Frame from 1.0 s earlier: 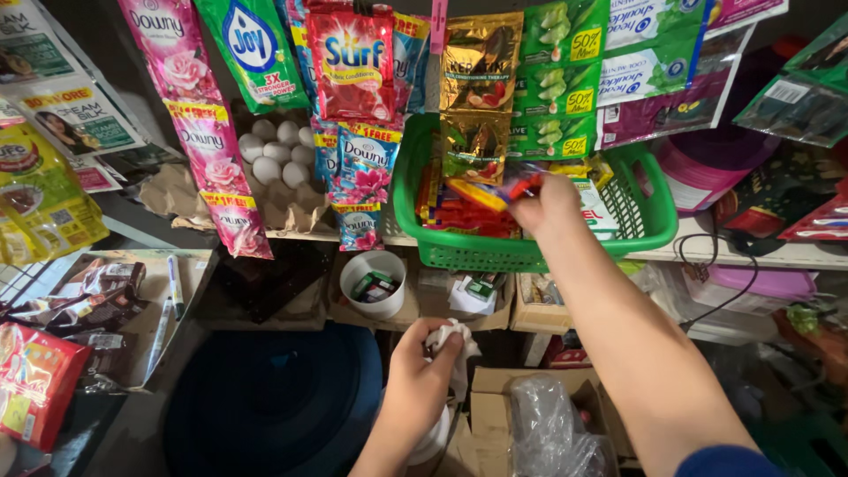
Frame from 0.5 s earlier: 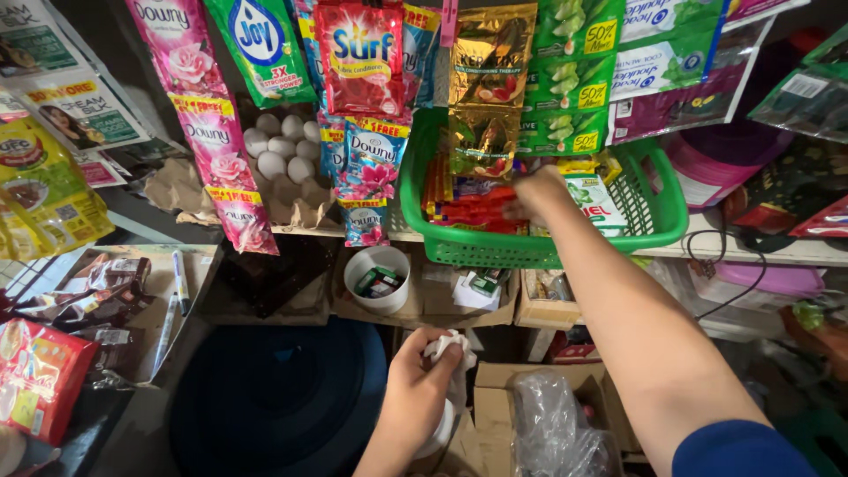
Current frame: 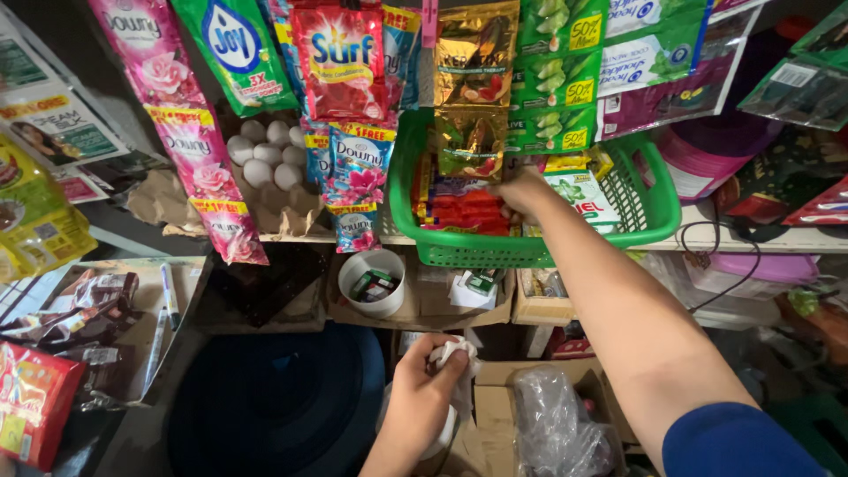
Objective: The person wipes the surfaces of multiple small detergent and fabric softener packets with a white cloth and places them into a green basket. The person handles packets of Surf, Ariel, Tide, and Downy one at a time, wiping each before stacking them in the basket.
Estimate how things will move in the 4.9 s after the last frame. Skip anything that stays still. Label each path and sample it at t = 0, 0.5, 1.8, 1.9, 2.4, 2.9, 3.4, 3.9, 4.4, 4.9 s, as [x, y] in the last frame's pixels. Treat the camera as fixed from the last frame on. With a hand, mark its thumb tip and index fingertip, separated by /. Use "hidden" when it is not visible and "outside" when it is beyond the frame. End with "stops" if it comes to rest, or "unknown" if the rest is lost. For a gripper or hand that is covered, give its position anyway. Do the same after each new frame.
white cloth: [454, 358] [459, 364] [445, 352] [450, 352] [466, 328] [488, 248] [514, 189] [511, 186] [516, 228] [521, 281]
white-green Ariel detergent packets: [582, 200] [544, 206] [563, 206] [566, 207] [564, 212] [567, 188] [557, 195] [547, 197] [544, 195] [565, 215]
left hand: [463, 356]/[461, 350] [464, 355]/[462, 351] [445, 342]/[446, 336] [452, 344]/[451, 337] [469, 324]/[463, 307] [492, 233]/[497, 240] [522, 195]/[506, 194] [513, 188]/[507, 186] [515, 190]/[509, 191] [527, 291]/[522, 278]
right hand: [485, 188]/[496, 190] [540, 223]/[542, 197] [543, 137]/[542, 130] [540, 128]/[537, 118] [529, 179]/[530, 173] [510, 229]/[514, 219] [562, 221]/[572, 212] [560, 210]/[574, 206] [557, 215]/[563, 211] [578, 291]/[582, 261]

